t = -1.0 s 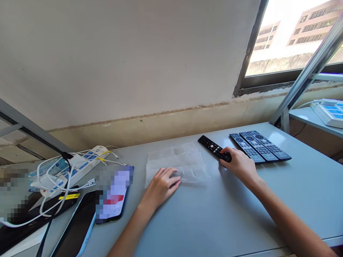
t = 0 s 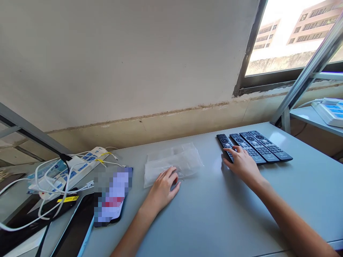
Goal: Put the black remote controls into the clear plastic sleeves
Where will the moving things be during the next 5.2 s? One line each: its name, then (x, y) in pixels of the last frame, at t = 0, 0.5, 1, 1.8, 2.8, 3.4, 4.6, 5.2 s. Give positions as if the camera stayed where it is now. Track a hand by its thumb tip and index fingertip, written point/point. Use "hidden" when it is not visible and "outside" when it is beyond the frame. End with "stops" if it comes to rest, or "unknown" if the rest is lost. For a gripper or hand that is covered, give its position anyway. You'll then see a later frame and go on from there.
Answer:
black remote control: (227, 147) (226, 147) (226, 147) (220, 147) (203, 154) (203, 149) (201, 156) (213, 162)
clear plastic sleeve: (171, 168) (172, 166) (170, 164) (169, 162) (196, 188) (163, 183) (158, 182) (156, 184)
left hand: (176, 181)/(176, 185) (175, 178)/(176, 180) (171, 174)/(173, 173) (158, 169)/(163, 169) (188, 188)/(193, 188) (156, 176)/(170, 174) (170, 178)/(178, 179) (177, 177)/(178, 170)
right hand: (225, 158)/(222, 151) (225, 157)/(222, 151) (227, 157)/(223, 151) (220, 156)/(218, 146) (205, 157)/(204, 147) (208, 159)/(207, 146) (217, 160)/(206, 161) (230, 151)/(229, 149)

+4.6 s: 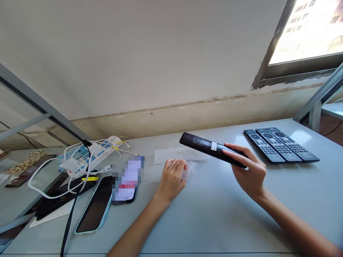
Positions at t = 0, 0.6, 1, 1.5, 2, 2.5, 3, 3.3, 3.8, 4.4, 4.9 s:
black remote control: (213, 149) (226, 157) (226, 161) (220, 168) (196, 178) (195, 170) (191, 167) (186, 174) (178, 179) (179, 183) (201, 179)
clear plastic sleeve: (169, 171) (167, 173) (166, 174) (168, 176) (168, 176) (173, 174) (178, 169) (186, 174) (188, 182) (192, 190) (205, 186)
left hand: (180, 169)/(188, 170) (187, 168)/(189, 162) (189, 173)/(192, 162) (194, 179)/(195, 171) (195, 177)/(194, 174) (191, 171)/(191, 163) (191, 170)/(190, 157) (197, 177)/(197, 163) (207, 188)/(204, 172) (208, 195)/(210, 193) (230, 224)/(230, 222)
right hand: (231, 154)/(219, 154) (246, 146)/(244, 144) (242, 148)/(240, 146) (236, 155)/(232, 154) (212, 176)/(202, 170) (214, 164)/(201, 161) (215, 158)/(198, 155) (206, 173)/(196, 161) (200, 182)/(196, 175) (208, 171)/(191, 176) (204, 184)/(195, 184)

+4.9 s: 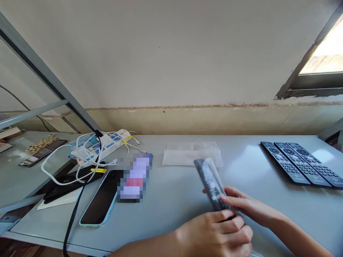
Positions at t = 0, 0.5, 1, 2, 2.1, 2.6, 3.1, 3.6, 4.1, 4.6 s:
black remote control: (214, 189) (250, 159) (242, 162) (237, 162) (238, 161) (237, 157) (240, 158) (240, 157) (241, 155) (243, 153)
clear plastic sleeve: (218, 198) (247, 172) (242, 181) (235, 180) (237, 179) (239, 171) (241, 169) (244, 166) (247, 164) (250, 159)
left hand: (245, 245)/(244, 243) (221, 202)/(226, 190) (142, 152)/(127, 151) (202, 181)/(203, 171) (203, 181)/(204, 172) (201, 181)/(204, 176) (196, 176)/(199, 173) (195, 177)/(199, 176) (197, 179)/(202, 178) (198, 180)/(203, 180)
right hand: (220, 196)/(206, 193) (237, 163)/(239, 161) (236, 164)/(235, 162) (238, 163)/(242, 161) (238, 163)/(243, 162) (241, 166)/(242, 157) (234, 169)/(232, 162) (234, 170)/(227, 166) (236, 170)/(229, 161) (239, 168)/(235, 166)

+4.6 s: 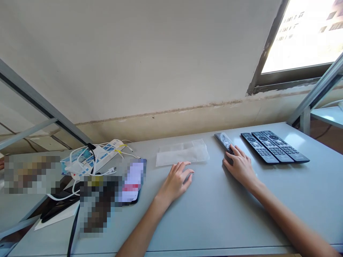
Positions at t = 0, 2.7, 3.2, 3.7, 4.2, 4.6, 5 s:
black remote control: (259, 148) (244, 134) (228, 142) (217, 148) (216, 155) stops
clear plastic sleeve: hidden (193, 177) (195, 180) (190, 180) (180, 171) (173, 170) (175, 173)
left hand: (188, 174)/(193, 174) (178, 175)/(180, 174) (198, 191)/(195, 177) (182, 175)/(186, 178) (183, 167)/(189, 159) (179, 165)/(184, 167) (181, 166)/(184, 172)
right hand: (224, 159)/(222, 158) (236, 145)/(243, 134) (222, 150)/(229, 145) (222, 155)/(217, 160) (227, 156)/(219, 169) (230, 156)/(220, 168) (231, 156)/(222, 169)

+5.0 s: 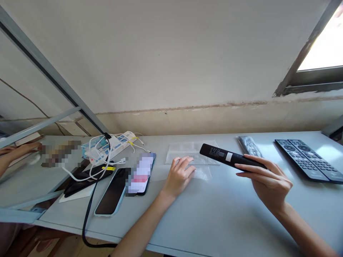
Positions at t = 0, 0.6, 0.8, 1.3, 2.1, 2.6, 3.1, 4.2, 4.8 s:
black remote control: (232, 159) (242, 149) (248, 166) (244, 167) (209, 183) (215, 174) (208, 170) (189, 179) (198, 183)
clear plastic sleeve: (185, 172) (182, 172) (183, 172) (182, 174) (178, 178) (191, 168) (194, 170) (201, 184) (210, 192)
left hand: (192, 166)/(194, 172) (193, 171)/(199, 161) (198, 174)/(200, 163) (202, 177)/(202, 169) (203, 183)/(204, 178) (197, 173)/(198, 161) (200, 175)/(199, 163) (212, 191)/(212, 180) (218, 196)/(219, 185)
right hand: (250, 163)/(237, 177) (251, 153)/(257, 149) (265, 150)/(261, 148) (257, 151)/(260, 150) (221, 187)/(209, 171) (228, 174)/(217, 167) (236, 163)/(216, 158) (230, 169)/(213, 166) (218, 192)/(203, 181)

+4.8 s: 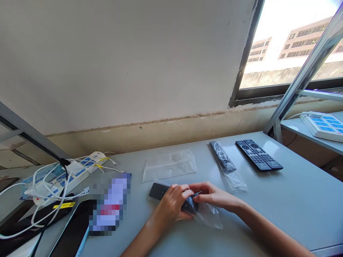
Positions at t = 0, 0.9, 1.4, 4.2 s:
black remote control: (174, 198) (223, 147) (227, 147) (220, 162)
clear plastic sleeve: (186, 204) (230, 151) (237, 151) (236, 164)
clear plastic sleeve: (169, 168) (169, 168) (169, 168) (171, 178)
left hand: (195, 206)/(194, 194) (179, 192)/(187, 191) (179, 192)/(186, 191) (162, 181)/(164, 181)
right hand: (193, 202)/(179, 194) (241, 153)/(232, 150) (248, 152)/(241, 147) unknown

